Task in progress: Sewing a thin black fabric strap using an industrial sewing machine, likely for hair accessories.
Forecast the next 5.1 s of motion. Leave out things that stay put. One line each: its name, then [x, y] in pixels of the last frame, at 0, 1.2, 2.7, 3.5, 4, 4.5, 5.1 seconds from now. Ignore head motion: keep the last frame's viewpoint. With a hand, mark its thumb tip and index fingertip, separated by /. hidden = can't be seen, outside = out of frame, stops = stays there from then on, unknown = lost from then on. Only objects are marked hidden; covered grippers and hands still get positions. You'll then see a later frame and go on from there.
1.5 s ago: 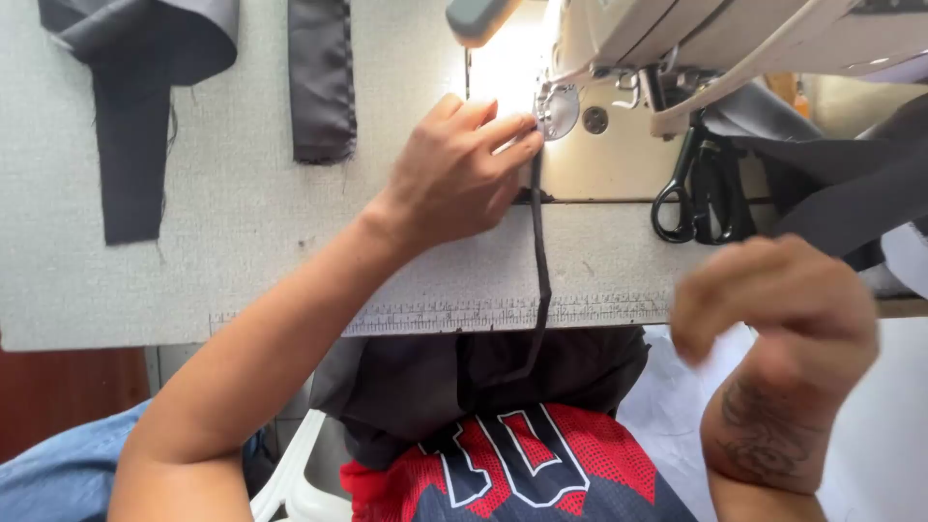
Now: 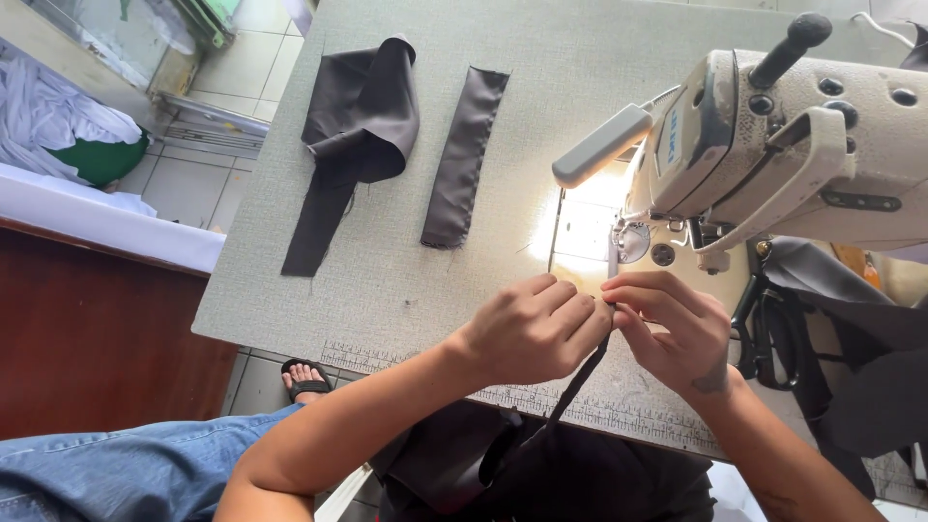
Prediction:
thin black fabric strap: [587, 368] [610, 342] [608, 351] [598, 331] [561, 367] [577, 381] [572, 376]
left hand: [600, 312]/[589, 315] [610, 334]/[613, 334] [614, 308]/[621, 275] [589, 372]/[575, 369] unknown
right hand: [606, 300]/[604, 298] [624, 264]/[619, 272] [601, 331]/[609, 312] [609, 299]/[603, 288] [605, 297]/[598, 300] [609, 306]/[600, 310] [614, 324]/[596, 322]

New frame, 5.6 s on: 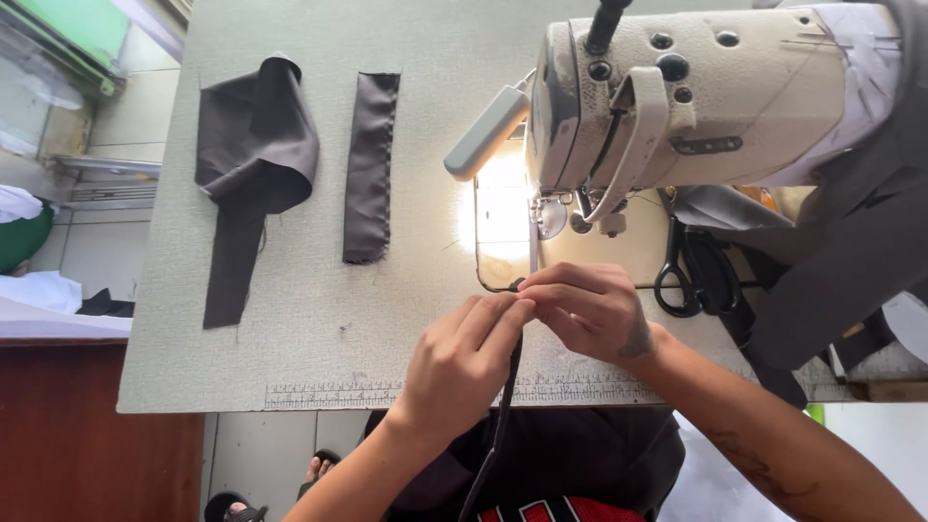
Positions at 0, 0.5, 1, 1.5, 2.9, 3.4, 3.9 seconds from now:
thin black fabric strap: [513, 362] [511, 363] [522, 354] [526, 345] [542, 369] stops
left hand: [512, 309]/[530, 300] [519, 309]/[534, 293] [524, 310]/[536, 297] [508, 314]/[533, 315] [538, 364]/[515, 371] [525, 328]/[537, 296] [529, 338]/[538, 295]
right hand: [534, 305]/[521, 301] [533, 299]/[535, 302] [537, 296]/[532, 294] [526, 256]/[521, 264] [532, 334]/[531, 318] [535, 348]/[548, 339] [535, 347]/[548, 342]

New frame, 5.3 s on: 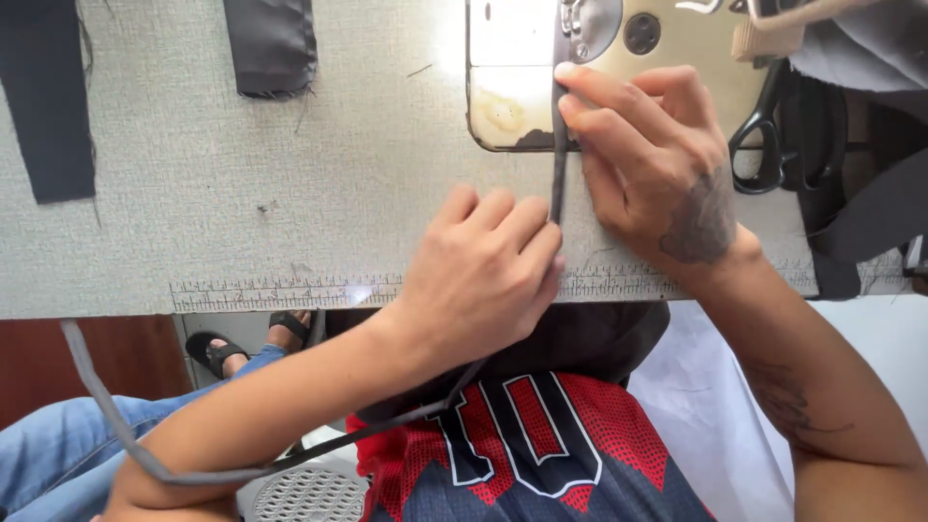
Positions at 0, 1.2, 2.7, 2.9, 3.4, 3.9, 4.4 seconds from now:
thin black fabric strap: [557, 210] [575, 260] [551, 273] [550, 262] [554, 250] [549, 186] [542, 206]
left hand: [563, 252]/[531, 259] [574, 223]/[574, 199] [552, 244]/[549, 239] [541, 188]/[569, 159] [554, 192]/[563, 159] [555, 115]/[577, 62] [513, 269]/[517, 267]
right hand: [594, 114]/[568, 117] [563, 129]/[572, 141] [558, 196]/[566, 209] [549, 224]/[560, 227] [553, 217]/[561, 220] [555, 125]/[569, 128] [592, 99]/[565, 100]

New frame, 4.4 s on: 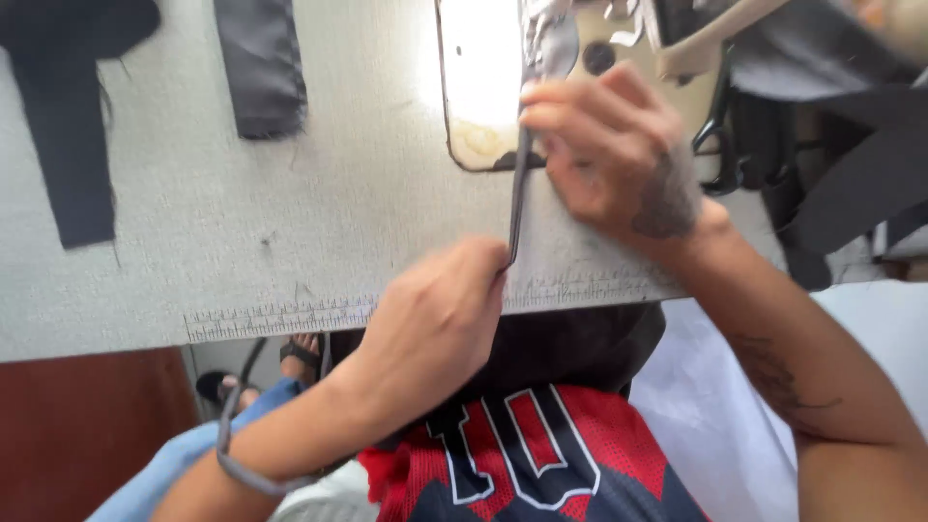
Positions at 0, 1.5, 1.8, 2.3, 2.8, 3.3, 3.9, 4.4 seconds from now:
thin black fabric strap: [516, 218] [506, 219] [522, 144] [519, 216] [524, 216] [538, 185] [521, 135] [520, 180]
left hand: [496, 276]/[499, 274] [503, 193]/[498, 200] [508, 182]/[515, 193] [501, 189]/[531, 167] [507, 181]/[536, 181] [516, 198]/[534, 200] [511, 195]/[524, 194] [494, 213]/[516, 224]
right hand: [552, 121]/[528, 123] [510, 185]/[518, 192] [513, 180]/[523, 189] [546, 176]/[534, 171] [530, 177]/[529, 181] [529, 121]/[514, 135] [527, 153]/[525, 172] [513, 124]/[510, 143]

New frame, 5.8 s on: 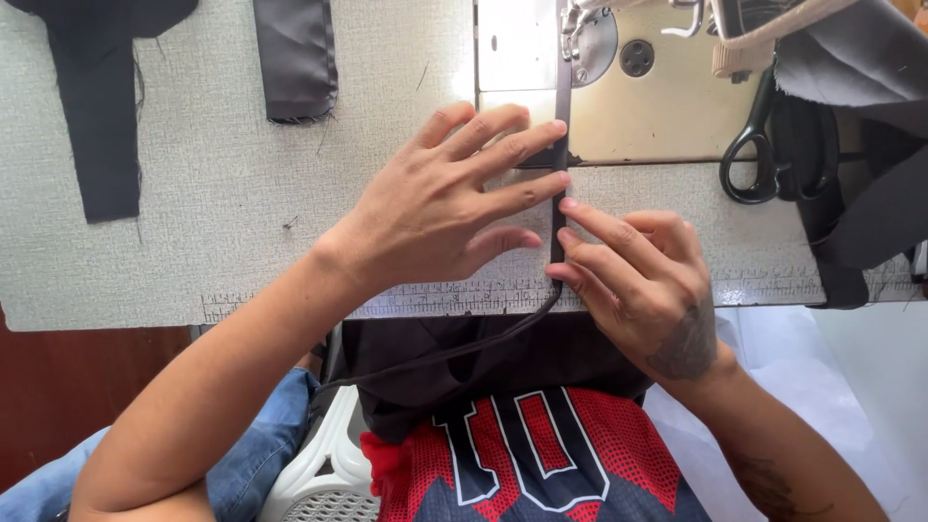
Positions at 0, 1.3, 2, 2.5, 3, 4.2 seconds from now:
thin black fabric strap: [558, 225] [557, 193] [553, 205] [540, 204] [560, 195] [553, 201]
left hand: [543, 241]/[567, 178] [554, 211]/[568, 120] [551, 301]/[529, 320] [585, 245]/[527, 161] [576, 195]/[559, 191] [550, 248]/[536, 261]
right hand: [548, 261]/[567, 251] [549, 209]/[562, 192] [585, 137]/[560, 128] [531, 148]/[530, 156] [537, 140]/[562, 152] [577, 204]/[555, 205]

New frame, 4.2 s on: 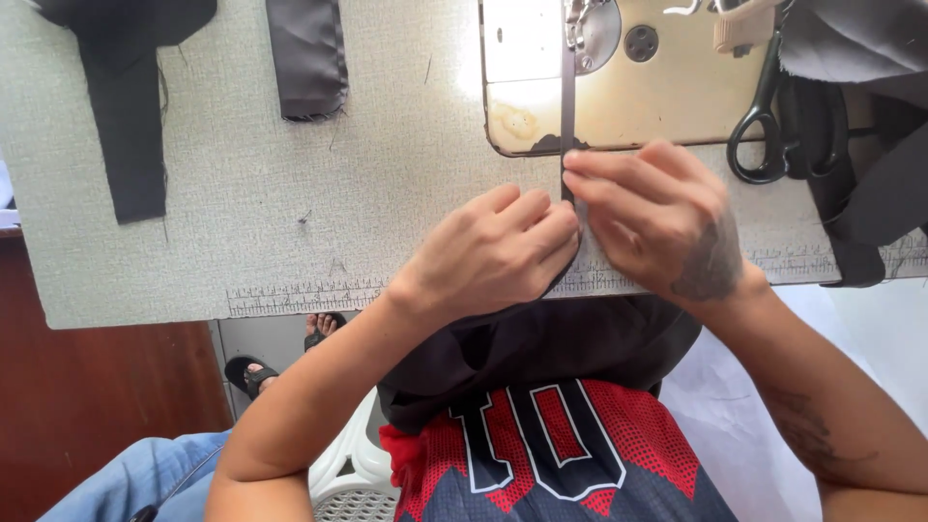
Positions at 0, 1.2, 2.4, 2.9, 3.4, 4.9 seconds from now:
thin black fabric strap: [567, 181] [572, 169] [539, 176] [537, 187] [542, 176] [588, 170]
left hand: [566, 227]/[551, 242] [569, 195]/[577, 138] unknown
right hand: [591, 183]/[569, 185] [599, 203]/[573, 202] [560, 118]/[552, 115] [568, 126]/[563, 133] [567, 131]/[562, 134] [581, 139]/[579, 151]

